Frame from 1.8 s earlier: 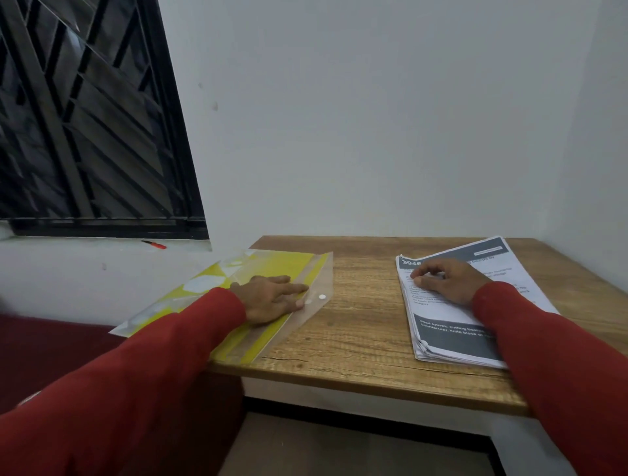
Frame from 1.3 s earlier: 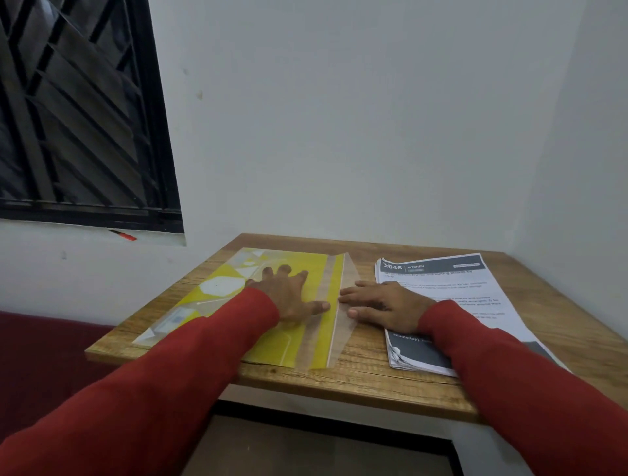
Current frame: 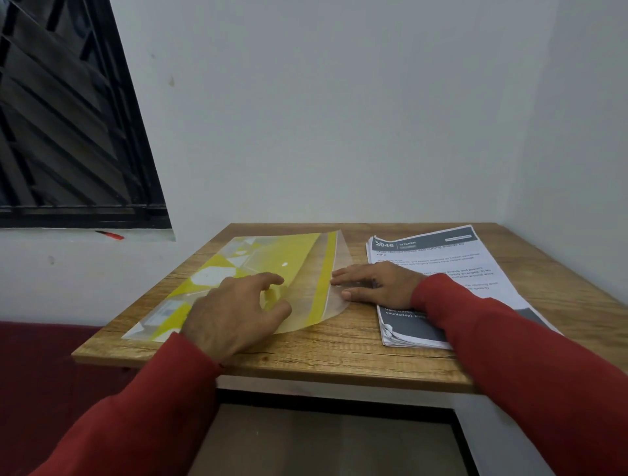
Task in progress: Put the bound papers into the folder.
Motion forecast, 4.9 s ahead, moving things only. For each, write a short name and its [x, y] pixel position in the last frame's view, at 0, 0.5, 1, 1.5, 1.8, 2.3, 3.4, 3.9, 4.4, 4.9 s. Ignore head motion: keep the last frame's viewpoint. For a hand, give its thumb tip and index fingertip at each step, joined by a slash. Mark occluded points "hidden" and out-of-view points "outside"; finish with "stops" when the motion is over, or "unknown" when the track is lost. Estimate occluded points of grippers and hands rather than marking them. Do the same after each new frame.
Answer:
yellow plastic snap folder: [250, 278] [241, 283] [241, 281] [241, 281] [235, 283] [224, 281] [221, 281] [234, 270] [253, 278] [269, 284]
bound papers with dark header and footer: [446, 283] [446, 283] [456, 287] [482, 279] [460, 227] [361, 272] [305, 272] [316, 258] [322, 273] hidden
left hand: [287, 301]/[284, 276] [287, 303]/[280, 286] [278, 297]/[275, 282] [275, 292]/[273, 278] [270, 288]/[268, 275] [260, 281]/[262, 270] [266, 290]/[272, 287] [286, 256]/[289, 267] [313, 283]/[311, 298] [322, 307]/[316, 290]
right hand: [342, 296]/[330, 283] [471, 258]/[501, 238] [494, 276]/[505, 270] [519, 243]/[527, 232] [504, 221]/[498, 215] [411, 258]/[385, 237] [339, 268]/[333, 254] [341, 251]/[332, 239] [328, 266]/[316, 265] [473, 247]/[497, 236]

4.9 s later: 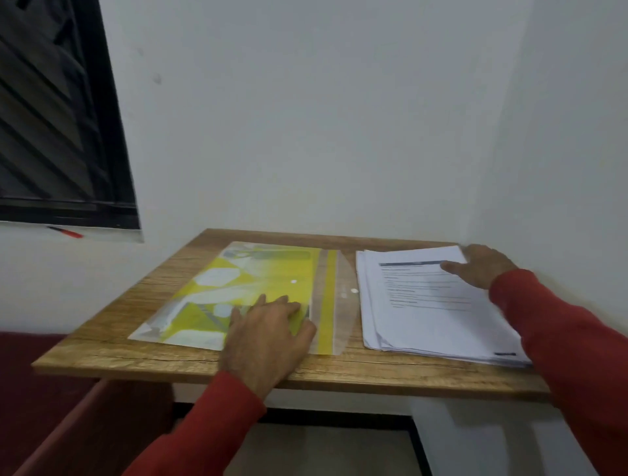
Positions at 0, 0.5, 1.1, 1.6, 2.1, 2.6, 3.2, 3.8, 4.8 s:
yellow plastic snap folder: [255, 292] [254, 291] [244, 293] [234, 290] [237, 288] [233, 289] [234, 290] [235, 293] [237, 294]
bound white papers with thin dark heading bar: [432, 302] [445, 305] [455, 246] [370, 277] [331, 269] [299, 294] [292, 289] hidden hidden
bound white papers with small logo: hidden hidden [414, 327] [414, 327] [414, 327] [414, 327] [414, 327] [414, 327] [433, 301]
left hand: [307, 316]/[300, 300] [311, 321]/[298, 301] [279, 297]/[286, 296] [272, 294]/[282, 285] [286, 301]/[293, 292] [283, 302]/[289, 297] [282, 301]/[287, 297] [290, 307]/[289, 306] [292, 309]/[290, 312]
right hand: [442, 265]/[461, 255] [467, 295]/[476, 290] [487, 236]/[490, 223] [405, 263]/[392, 247] [362, 252]/[362, 246] [304, 265]/[301, 273] [313, 280]/[315, 268] [359, 260]/[362, 263] [449, 287]/[448, 272]

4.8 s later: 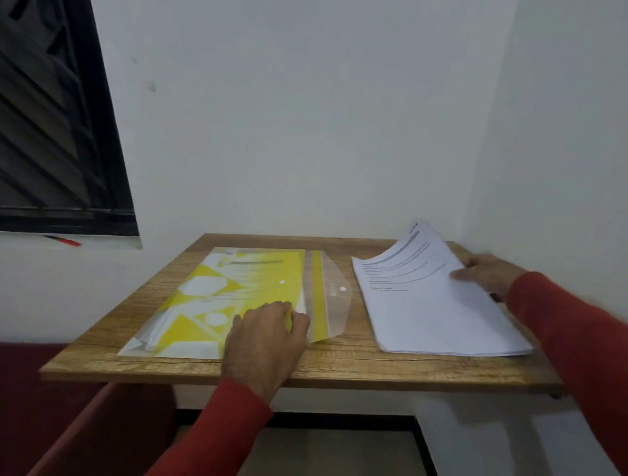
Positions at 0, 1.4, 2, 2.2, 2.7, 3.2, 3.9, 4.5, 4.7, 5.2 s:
yellow plastic snap folder: [240, 296] [233, 293] [233, 293] [232, 293] [234, 292] [231, 296] [264, 293] [266, 295] [268, 295] [272, 298]
bound white papers with small logo: [432, 297] [317, 271] [288, 284] [280, 288] [278, 291] hidden hidden hidden hidden hidden
left hand: [295, 309]/[292, 312] [284, 304]/[289, 299] [284, 304]/[289, 305] [283, 303]/[289, 304] [287, 305]/[291, 305] [279, 291]/[291, 277] [269, 303]/[259, 287] [245, 312]/[233, 292] [251, 313]/[234, 288] [279, 294]/[267, 270]
right hand: [448, 285]/[447, 270] [336, 253]/[333, 255] [313, 273]/[312, 275] [300, 276]/[299, 276] [292, 280]/[288, 283] [285, 284]/[279, 269] [358, 283]/[340, 269] [339, 291]/[328, 285] [340, 285]/[331, 280] [361, 261]/[360, 264]

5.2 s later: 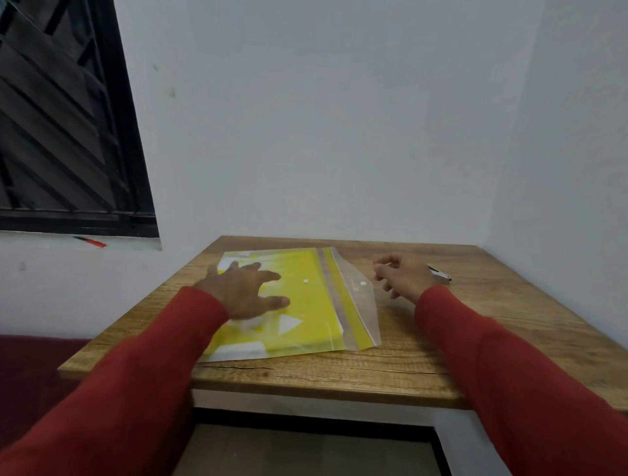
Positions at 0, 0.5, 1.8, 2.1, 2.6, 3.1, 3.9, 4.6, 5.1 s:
yellow plastic snap folder: [283, 302] [297, 308] [297, 321] [297, 321] [297, 320] [298, 321] [296, 321] [284, 287] [262, 275]
left hand: [290, 299]/[278, 274] [330, 296]/[314, 279] [319, 282]/[320, 274] [312, 280]/[309, 276] [307, 276]/[324, 275] [301, 272]/[325, 273] [305, 268]/[325, 270] [316, 291]/[301, 276] [265, 292]/[268, 277]
right hand: [375, 265]/[374, 269] [367, 279]/[378, 278] [325, 272]/[326, 279] [322, 271]/[323, 278] [341, 278]/[316, 279] [349, 278]/[315, 278] [341, 260]/[330, 255] [315, 294]/[308, 281] [303, 304]/[289, 287]

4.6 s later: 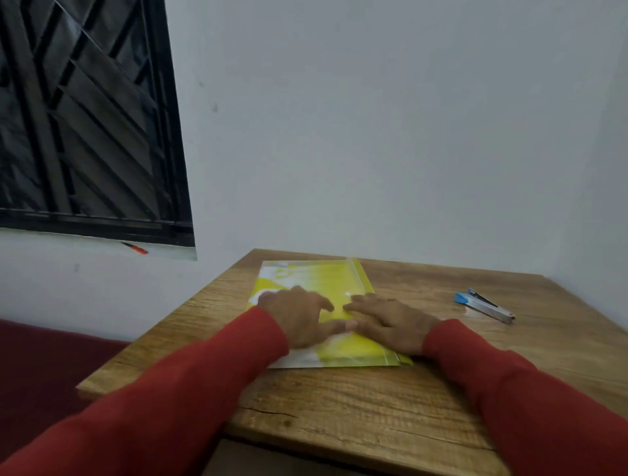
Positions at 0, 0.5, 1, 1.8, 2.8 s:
yellow plastic snap folder: [314, 312] [291, 298] stops
silver and blue stapler: [484, 306] [484, 306] [484, 306] [459, 300] [399, 282]
left hand: [351, 323]/[334, 301] [293, 317]/[298, 299] [295, 309]/[299, 293] [323, 282]/[316, 290] [326, 295]/[318, 273]
right hand: [349, 324]/[342, 307] [335, 338]/[320, 313] [334, 329]/[326, 307] [464, 310]/[456, 297] [396, 289]/[406, 271]

